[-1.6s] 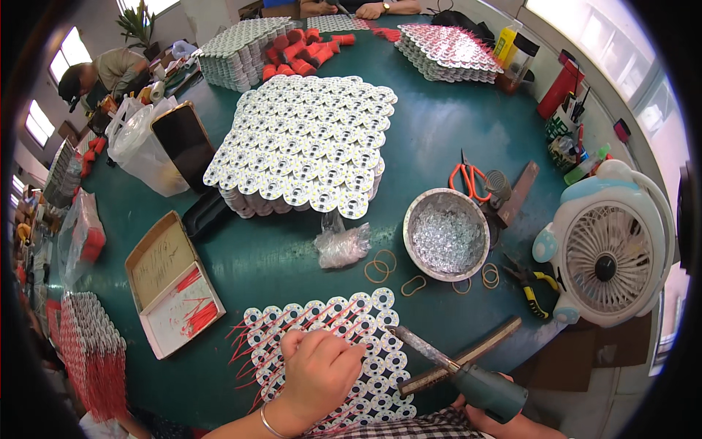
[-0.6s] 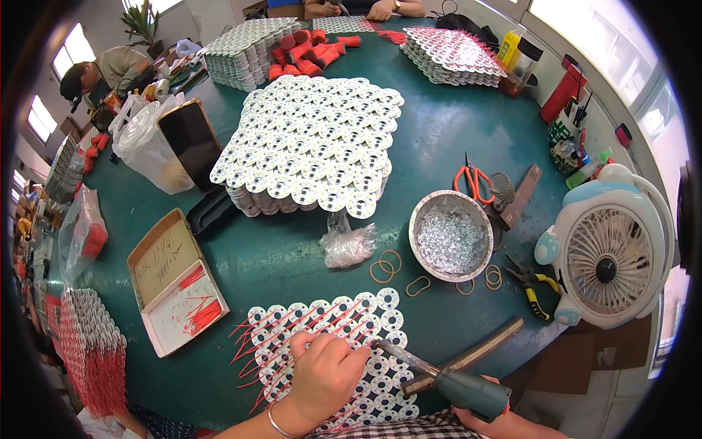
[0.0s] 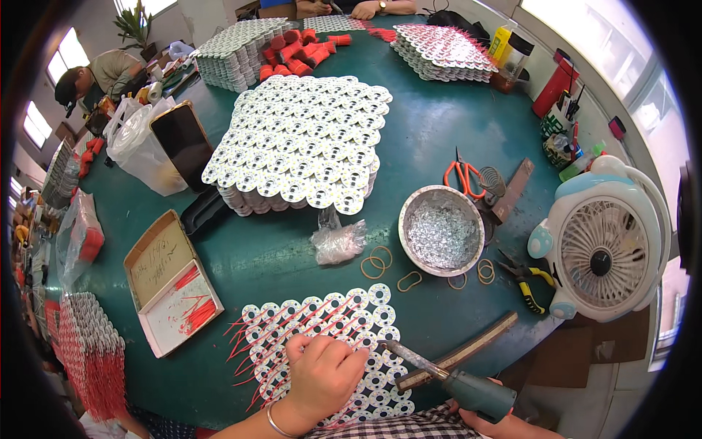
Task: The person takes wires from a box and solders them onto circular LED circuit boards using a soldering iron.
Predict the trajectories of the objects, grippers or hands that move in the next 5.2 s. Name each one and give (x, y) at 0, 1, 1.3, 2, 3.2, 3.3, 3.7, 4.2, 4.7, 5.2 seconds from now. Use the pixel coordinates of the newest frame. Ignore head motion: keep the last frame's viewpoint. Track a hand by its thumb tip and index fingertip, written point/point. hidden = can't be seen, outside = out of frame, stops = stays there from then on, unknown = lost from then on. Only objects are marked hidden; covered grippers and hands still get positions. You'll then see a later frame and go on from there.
green soldering iron gun: (469, 390) (491, 355) (485, 356) (486, 351) (483, 344) (483, 345) (481, 344) (485, 347) (483, 352) (491, 341)
small bunch of red wires: (200, 314) (200, 314) (200, 314) (213, 338) (198, 325) (197, 325) (191, 308) (172, 300) (159, 294) (140, 294)
left hand: (359, 360)/(363, 357) (291, 332)/(260, 293) (225, 325)/(206, 300) (221, 331)/(220, 326) (204, 329)/(202, 320) (205, 330)/(203, 322) (197, 308)/(197, 301) (177, 298)/(179, 289) (159, 286)/(162, 277) (143, 282)/(150, 276)
right hand: (454, 405)/(454, 392) (469, 375)/(459, 355) (466, 370)/(458, 351) (474, 378)/(471, 354) (472, 372)/(473, 343) (471, 373)/(472, 343) (471, 373)/(472, 342) (474, 379)/(469, 352) (470, 383)/(469, 353) (481, 375)/(476, 345)

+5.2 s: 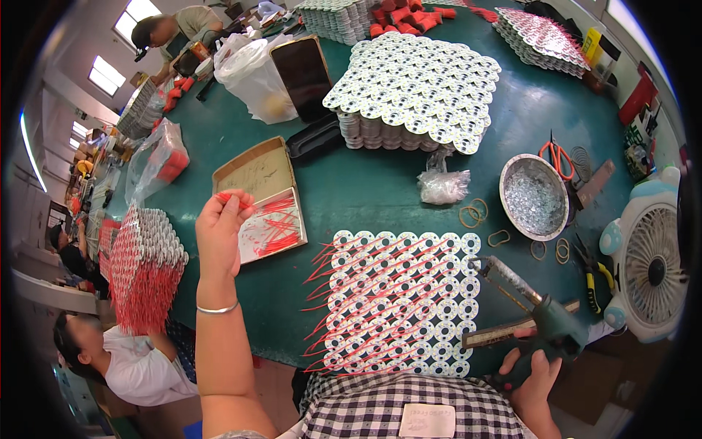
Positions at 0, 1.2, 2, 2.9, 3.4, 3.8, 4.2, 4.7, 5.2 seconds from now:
green soldering iron gun: (553, 320) (492, 327) (563, 311) (563, 338) (533, 373) (517, 374) (513, 372) (526, 374) (522, 378)
small bunch of red wires: (233, 200) (458, 342) (482, 328) (429, 321) (441, 319) hidden hidden hidden hidden
left hand: (233, 195)/(241, 191) (459, 348)/(467, 346) (478, 333)/(486, 325) (423, 325)/(429, 316) (416, 324)/(433, 318) (423, 326)/(433, 320) (425, 326)/(435, 318) (424, 325)/(433, 317) (428, 333)/(440, 326)
right hand: (537, 351)/(537, 324) (489, 366)/(483, 330) (557, 349)/(543, 299) (567, 371)/(549, 330) (516, 398)/(505, 381) (500, 393)/(513, 363) (500, 387)/(510, 359) (507, 391)/(513, 367) (510, 395)/(507, 387)

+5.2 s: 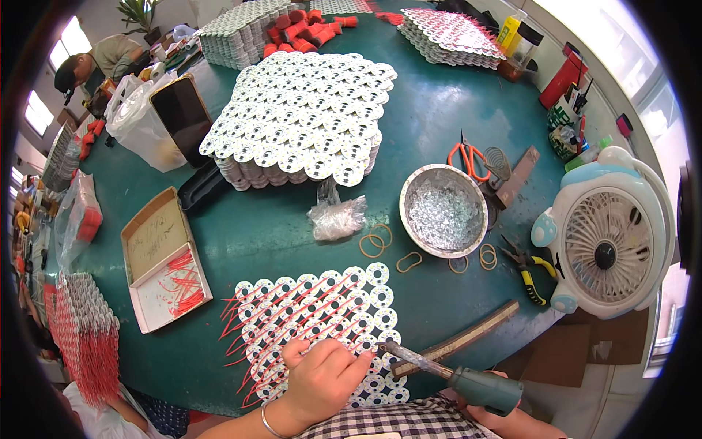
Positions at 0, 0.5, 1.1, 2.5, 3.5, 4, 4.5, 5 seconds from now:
green soldering iron gun: (474, 385) (467, 389) (497, 374) (473, 411) (451, 415) (469, 417) (457, 415) (472, 415)
left hand: (356, 368)/(366, 359) (356, 366)/(366, 356) (346, 389)/(351, 386) (354, 381)/(365, 373) (362, 374)/(363, 375) (344, 398)/(348, 394) (357, 390)/(364, 385) (358, 388)/(363, 383)
right hand: (466, 404)/(461, 396) (460, 401)/(460, 389) (489, 398)/(475, 376) (460, 426)/(462, 402) (439, 426)/(443, 410) (454, 424)/(461, 405) (445, 428)/(448, 416) (452, 431)/(453, 414)

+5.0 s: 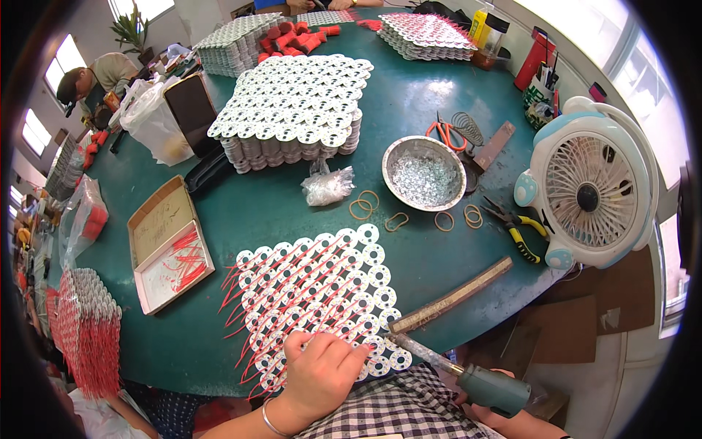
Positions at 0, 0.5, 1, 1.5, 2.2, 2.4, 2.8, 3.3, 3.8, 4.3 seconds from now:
green soldering iron gun: (483, 385) (473, 389) (480, 388) (477, 393) (466, 400) (479, 391) (483, 394) (473, 395) (496, 384) (502, 375)
left hand: (359, 357)/(364, 351) (365, 363)/(370, 358) (367, 361)/(372, 360) (359, 378)/(367, 371) (358, 375)/(367, 371) (360, 376)/(366, 371) (367, 381)/(373, 376) (367, 378)/(373, 376) (369, 381)/(374, 375) (357, 370)/(372, 353)
right hand: (464, 405)/(462, 386) (464, 407)/(462, 394) (464, 411)/(462, 394) (468, 411)/(467, 394) (460, 409)/(454, 396) (467, 406)/(464, 396) (473, 408)/(467, 401) (465, 410)/(465, 403) (485, 403)/(473, 387) (495, 399)/(476, 379)

